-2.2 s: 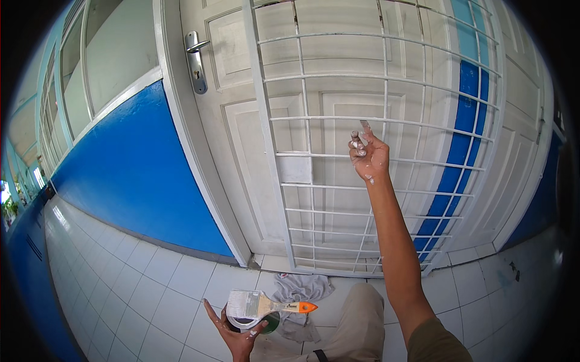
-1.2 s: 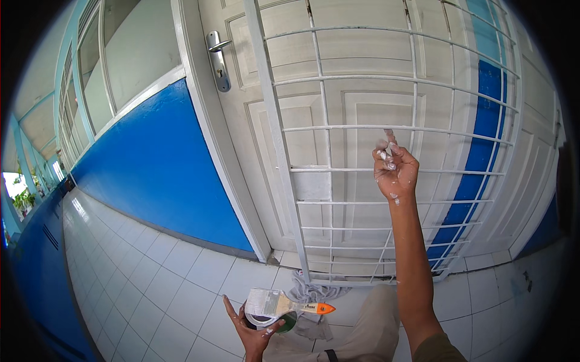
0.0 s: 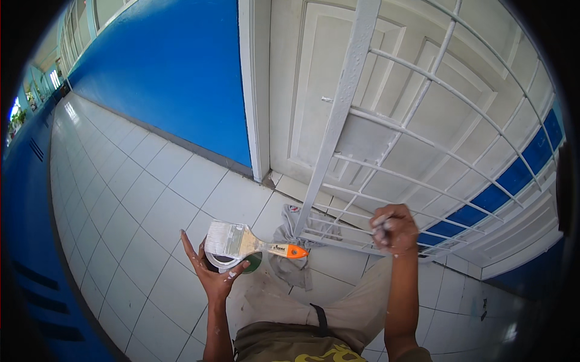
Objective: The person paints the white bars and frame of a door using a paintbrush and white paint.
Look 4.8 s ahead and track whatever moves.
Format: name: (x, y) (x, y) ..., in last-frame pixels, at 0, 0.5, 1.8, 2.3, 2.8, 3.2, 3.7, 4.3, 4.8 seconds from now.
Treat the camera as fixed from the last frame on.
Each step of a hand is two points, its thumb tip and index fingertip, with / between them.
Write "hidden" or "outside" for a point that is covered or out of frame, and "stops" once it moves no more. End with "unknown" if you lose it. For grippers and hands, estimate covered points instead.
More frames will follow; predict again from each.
paintbrush with orange-tipped handle: (254, 245) (242, 265) (400, 261) (423, 274) (413, 264) (406, 264) (394, 261) (396, 255) (407, 250)
green can of white paint: (233, 258) (224, 275) (351, 252) (383, 263) (379, 252) (383, 247) (380, 249) (378, 250) (362, 251)
left hand: (251, 262)/(183, 232) (239, 279)/(176, 251) (356, 278)/(322, 209) (369, 288)/(377, 218) (370, 277)/(369, 213) (371, 274)/(374, 221) (372, 278)/(375, 228) (368, 276)/(376, 225) (362, 275)/(346, 214)
right hand: (391, 222)/(378, 215) (287, 285)/(286, 267) (405, 276)/(411, 260) (420, 283)/(422, 268) (410, 272)/(412, 260) (404, 271)/(406, 259) (394, 267)/(395, 256) (395, 262)/(396, 252) (400, 258)/(405, 247)

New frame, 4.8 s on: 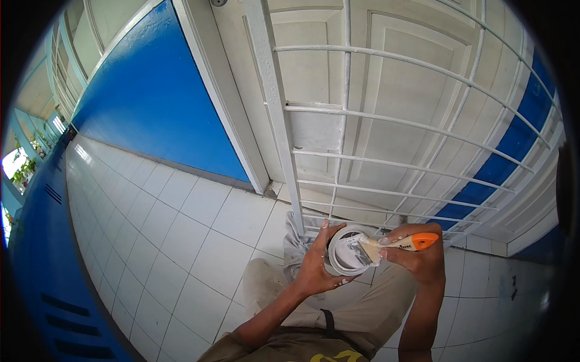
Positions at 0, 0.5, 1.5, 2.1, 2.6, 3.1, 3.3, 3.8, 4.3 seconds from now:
paintbrush with orange-tipped handle: (390, 246) (388, 229) (374, 222) (388, 177) (358, 38) (327, 23) (329, 50) (322, 26) (304, 57)
green can of white paint: (347, 251) (333, 239) (319, 222) (313, 196) (270, 138) (240, 186) (237, 198) (243, 208) (239, 220)
left hand: (354, 275)/(321, 216) (346, 264)/(297, 207) (333, 251)/(271, 177) (334, 226)/(250, 143) (306, 154)/(195, 79) (264, 202)/(169, 137) (262, 215)/(166, 148) (267, 228)/(174, 161) (261, 239)/(172, 179)
right hand: (383, 256)/(387, 243) (401, 228)/(404, 217) (380, 234)/(382, 221) (402, 180)/(403, 168) (365, 54)/(377, 46) (328, 38)/(337, 26) (325, 59)/(335, 46) (324, 45)/(332, 34) (307, 72)/(315, 61)

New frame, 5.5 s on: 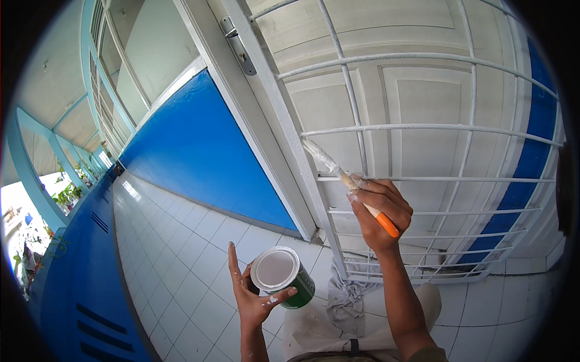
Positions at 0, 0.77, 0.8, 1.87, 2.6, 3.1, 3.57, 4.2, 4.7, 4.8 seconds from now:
paintbrush with orange-tipped handle: (350, 185) (348, 172) (358, 157) (341, 82) (341, 149) (357, 172) (385, 187) (346, 171) (362, 181) (347, 184)
green can of white paint: (283, 276) hidden hidden (281, 280) (283, 283) (284, 288) stops
right hand: (351, 197)/(352, 193) (351, 181)/(357, 175) (353, 168)/(359, 161) (335, 75)/(352, 81) (347, 155)/(348, 149) (354, 179)/(350, 176) (381, 197)/(389, 197) (351, 179)/(352, 175) (356, 190)/(361, 186) (353, 191)/(358, 186)

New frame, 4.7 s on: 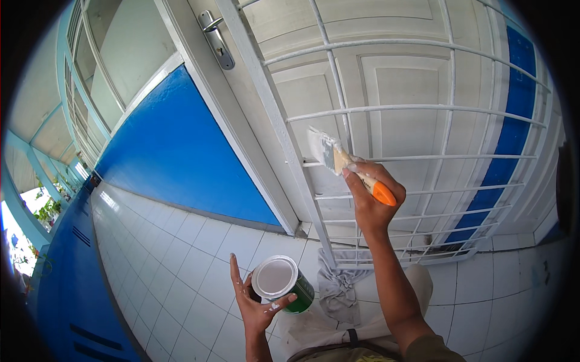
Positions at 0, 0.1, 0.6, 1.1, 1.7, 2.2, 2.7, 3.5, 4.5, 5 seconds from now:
paintbrush with orange-tipped handle: (349, 166) (335, 170) (351, 207) (340, 201) (339, 195) (341, 194) (349, 195) (337, 223) (346, 221) (345, 218)
right hand: (343, 175)/(348, 170) (341, 176)/(345, 170) (349, 217)/(355, 211) (341, 210)/(345, 204) (342, 200)/(345, 194) (343, 202)/(346, 197) (348, 202)/(352, 199) (342, 229)/(344, 225) (344, 234)/(347, 230) (346, 224)/(350, 220)

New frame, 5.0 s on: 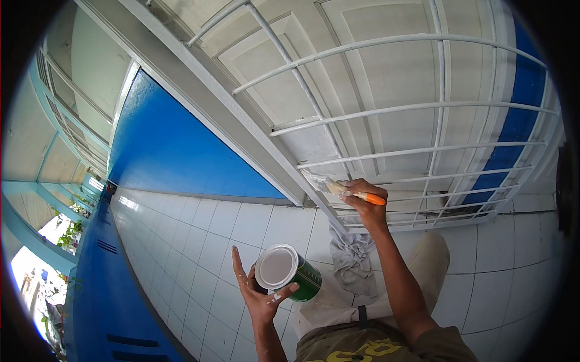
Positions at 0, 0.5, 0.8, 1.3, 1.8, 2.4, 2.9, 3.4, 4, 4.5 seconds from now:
paintbrush with orange-tipped handle: (342, 189) (350, 192) (346, 210) (351, 206) (347, 210) (344, 221) (353, 232) (354, 235) (365, 243) (361, 239)
green can of white paint: (287, 271) (290, 271) (287, 272) (287, 277) (294, 276) (295, 278) stops
left hand: (298, 283)/(233, 250) (299, 284)/(236, 249) (299, 285)/(236, 251) (297, 287)/(236, 254) (303, 288)/(242, 252) (305, 292)/(242, 256) (306, 293)/(243, 255) (306, 292)/(246, 255) stops
right hand: (344, 196)/(348, 191) (349, 200)/(351, 195) (346, 217)/(349, 212) (351, 215)/(352, 211) (348, 215)/(351, 211) (349, 220)/(354, 218) (358, 233)/(363, 231) (359, 234)/(363, 232) (364, 244)/(366, 244) (362, 237)/(364, 237)

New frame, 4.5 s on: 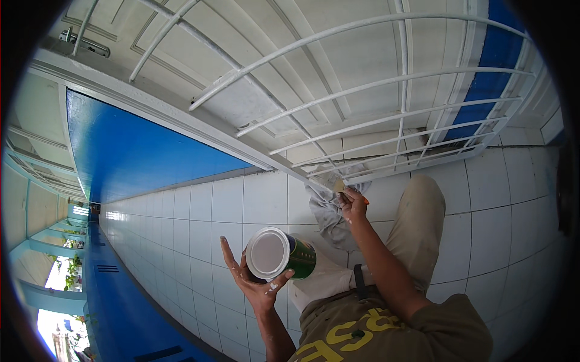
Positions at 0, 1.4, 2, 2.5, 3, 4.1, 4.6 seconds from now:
paintbrush with orange-tipped handle: (344, 191) (329, 193) (339, 185) (346, 193) (339, 191) (339, 187) (343, 188)
green can of white paint: (280, 254) (281, 254) (280, 255) (282, 254) (284, 255) (289, 260) (292, 260)
left hand: (291, 270)/(221, 241) (292, 269)/(223, 241) (291, 270)/(223, 241) (294, 269)/(225, 239) (296, 270)/(228, 242) (302, 275)/(237, 246) (304, 275)/(240, 244)
right hand: (345, 189)/(347, 188) (341, 190)/(341, 190) (340, 185)/(344, 183) (344, 191)/(347, 191) (342, 191)/(343, 189) (330, 196)/(329, 195) (341, 191)/(340, 190)

